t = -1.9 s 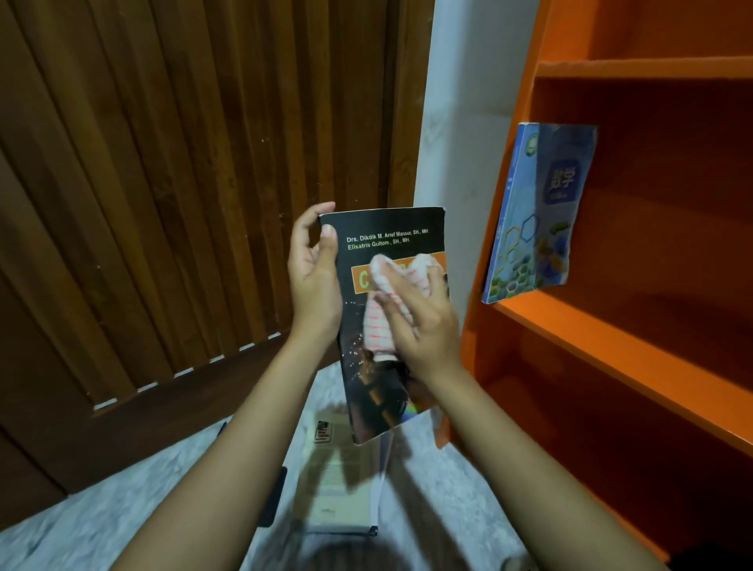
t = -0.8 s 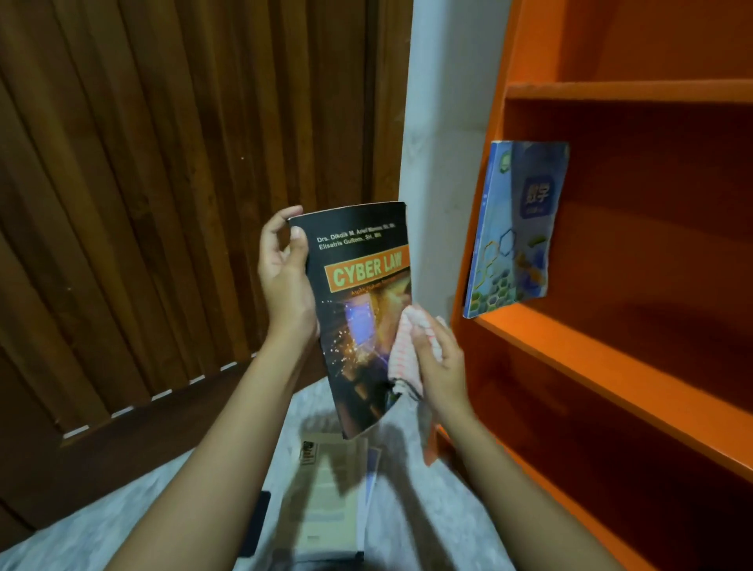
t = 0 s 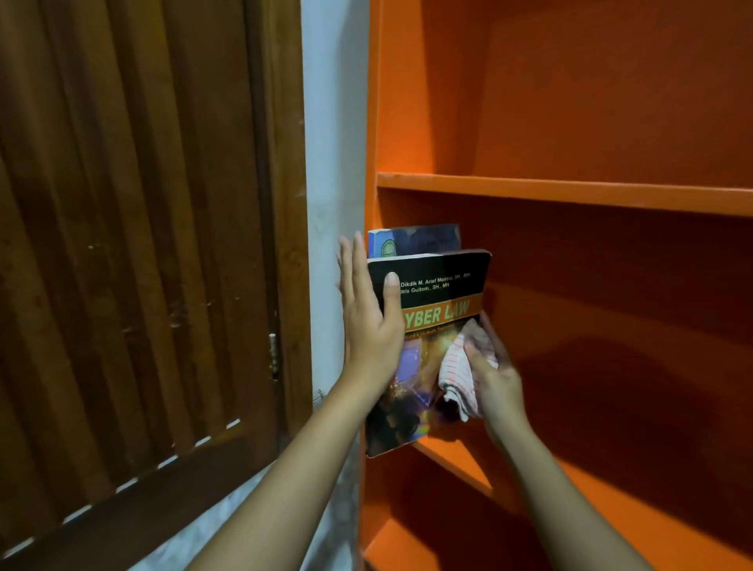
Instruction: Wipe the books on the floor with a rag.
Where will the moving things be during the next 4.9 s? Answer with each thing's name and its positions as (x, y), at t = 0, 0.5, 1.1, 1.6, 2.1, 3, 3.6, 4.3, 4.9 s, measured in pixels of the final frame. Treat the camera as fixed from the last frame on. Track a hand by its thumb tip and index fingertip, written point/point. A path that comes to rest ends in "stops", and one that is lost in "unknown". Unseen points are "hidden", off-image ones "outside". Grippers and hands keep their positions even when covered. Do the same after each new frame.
pink and white striped rag: (464, 369) (450, 346) (459, 348) (466, 319) (320, 458) outside outside outside outside
black Cyber Law book: (424, 347) (419, 328) (419, 328) (413, 340) stops
left hand: (394, 271)/(357, 230) (409, 287)/(378, 233) (396, 291)/(364, 238) (364, 270)/(350, 237) (239, 448)/(230, 416) outside outside outside outside/(142, 555)
right hand: (463, 345)/(470, 320) (445, 315)/(458, 299) (464, 323)/(470, 303) (465, 288)/(460, 268) (310, 424)/(301, 404) outside outside outside outside

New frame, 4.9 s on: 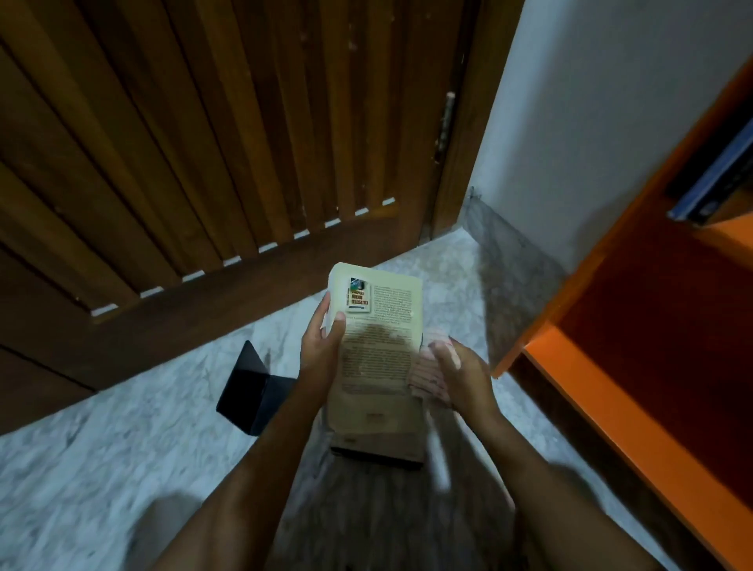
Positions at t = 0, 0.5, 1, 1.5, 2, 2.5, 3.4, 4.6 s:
pink and white striped rag: (432, 370) (533, 239) (585, 201) (506, 318) (465, 422) (629, 313) (714, 285) (624, 394)
pale green Kompilasi Hukum Telematika book: (375, 348) (477, 397) hidden hidden (533, 261) hidden hidden hidden
left hand: (345, 315)/(343, 293) (379, 254)/(353, 194) (414, 206)/(369, 116) (393, 179)/(351, 106) (318, 167)/(273, 121) (397, 143)/(353, 32) (445, 91)/outside outside
right hand: (434, 341)/(423, 342) (560, 182)/(554, 141) (614, 109)/(599, 90) (488, 284)/(478, 245) (454, 387)/(455, 343) (693, 249)/(619, 177) (671, 260)/outside (634, 360)/(673, 234)

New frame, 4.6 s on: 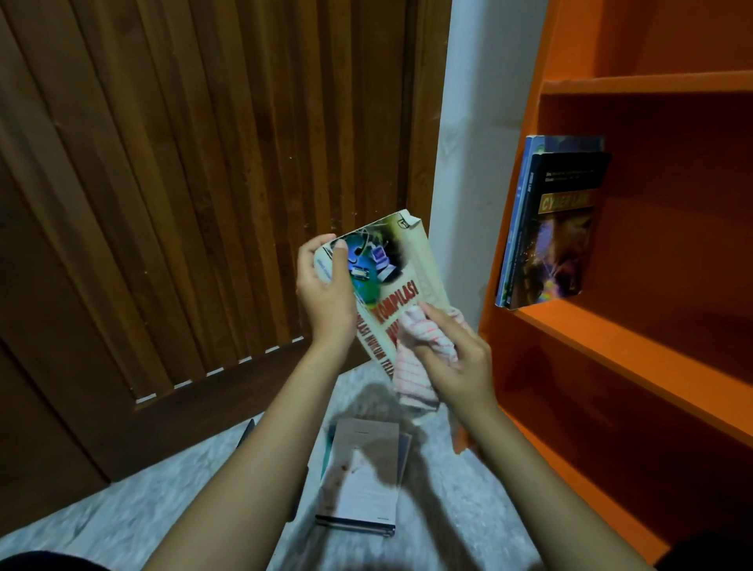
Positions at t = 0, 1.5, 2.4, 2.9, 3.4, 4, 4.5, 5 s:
pink and white striped rag: (420, 356) (476, 279) (454, 292) (401, 364) (566, 298) (596, 281) (580, 280) (603, 274)
pale green Kompilasi Hukum Telematika book: (389, 300) (423, 313) (411, 294) (403, 266) (509, 241) (561, 243) (563, 240) (569, 240)
left hand: (340, 244)/(336, 240) (381, 276)/(372, 241) (378, 262)/(364, 226) (357, 253)/(338, 227) (478, 208)/(468, 167) (558, 231)/(533, 192) (563, 236)/(539, 195) (555, 230)/(535, 179)
right hand: (418, 341)/(423, 299) (499, 247)/(507, 228) (465, 265)/(470, 257) (400, 344)/(399, 321) (556, 265)/(547, 244) (592, 247)/(587, 254) (588, 250)/(590, 239) (616, 245)/(624, 230)

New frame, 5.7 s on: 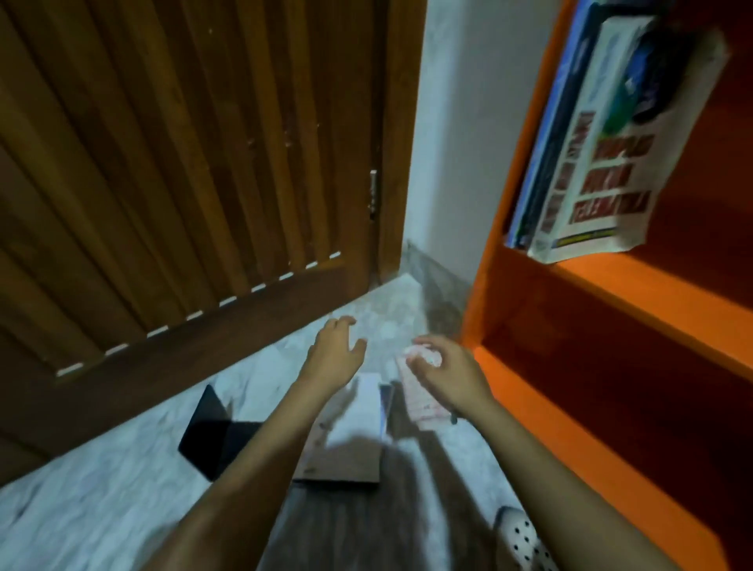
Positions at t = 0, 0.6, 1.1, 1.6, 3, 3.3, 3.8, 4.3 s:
pink and white striped rag: (421, 386) (371, 428) (333, 432) (353, 358) (351, 350) (408, 323) (420, 294) (426, 262)
white Allah book with veiled face: (346, 430) (339, 423) (309, 428) (312, 378) (317, 265) (302, 273) (331, 268) (351, 232)
left hand: (364, 336)/(353, 319) (310, 419)/(293, 410) (278, 409)/(278, 406) (290, 350)/(287, 331) (263, 237)/(239, 209) (249, 242)/(230, 214) (257, 234)/(242, 195) (268, 186)/(255, 138)
right hand: (411, 357)/(410, 343) (369, 404)/(374, 396) (338, 408)/(338, 404) (358, 330)/(356, 329) (335, 309)/(331, 294) (407, 299)/(398, 287) (379, 289)/(397, 241) (394, 263)/(436, 195)

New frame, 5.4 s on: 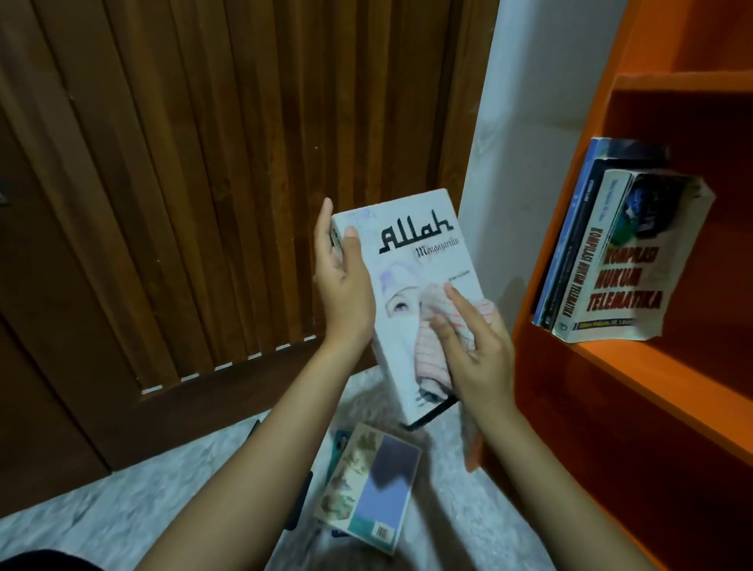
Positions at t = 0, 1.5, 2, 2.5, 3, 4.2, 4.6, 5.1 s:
pink and white striped rag: (440, 341) (458, 354) (653, 293) (695, 283) (669, 290) (664, 248) (434, 406) (409, 494)
white Allah book with veiled face: (409, 304) (391, 304) (605, 276) (656, 269) (638, 268) (647, 264) stops
left hand: (350, 231)/(330, 202) (322, 235)/(318, 222) (573, 174)/(567, 120) (672, 209)/(638, 153) (655, 223)/(621, 162) (581, 220)/(559, 184) (388, 378)/(380, 367) (339, 479)/(331, 474)
right hand: (431, 315)/(454, 279) (460, 331)/(466, 308) (662, 256)/(690, 235) (701, 250)/(699, 248) (672, 261)/(689, 242) (659, 219)/(668, 200) (426, 388)/(426, 376) (407, 478)/(404, 471)

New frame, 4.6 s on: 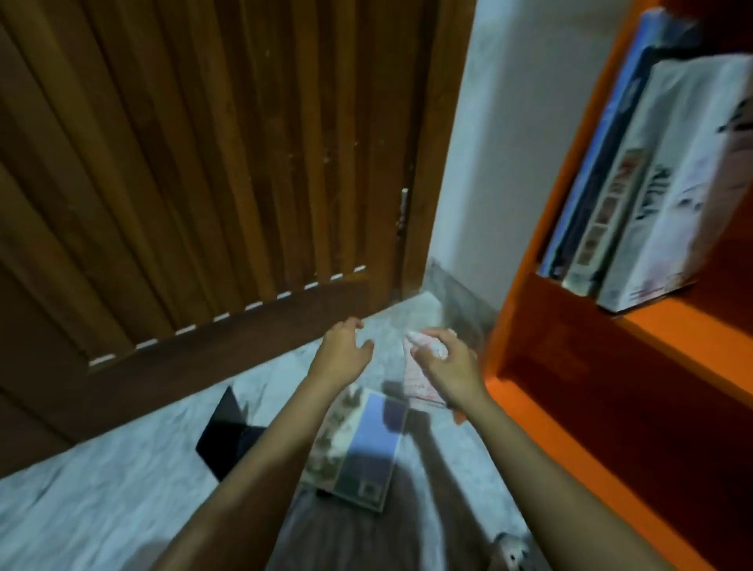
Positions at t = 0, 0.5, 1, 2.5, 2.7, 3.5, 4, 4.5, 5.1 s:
pink and white striped rag: (424, 370) (396, 452) (377, 440) (375, 233) (446, 242) (420, 337) (469, 305) (429, 326) (395, 339)
cream and blue illustrated kolam hias book: (356, 446) (358, 437) (347, 432) (392, 251) (366, 253) (358, 228) (388, 236) (372, 247) (389, 177)
left hand: (371, 340)/(361, 327) (322, 440)/(315, 435) (312, 438)/(305, 431) (325, 185)/(305, 112) (297, 181)/(267, 114) (278, 182)/(245, 124) (283, 184)/(257, 124) (420, 183)/(338, 92) (343, 156)/(281, 66)
right hand: (414, 350)/(414, 337) (394, 436)/(391, 429) (376, 413)/(376, 412) (365, 167)/(373, 145) (468, 190)/(461, 194) (416, 309)/(420, 292) (460, 276)/(496, 214) (428, 299)/(436, 244) (395, 309)/(386, 263)

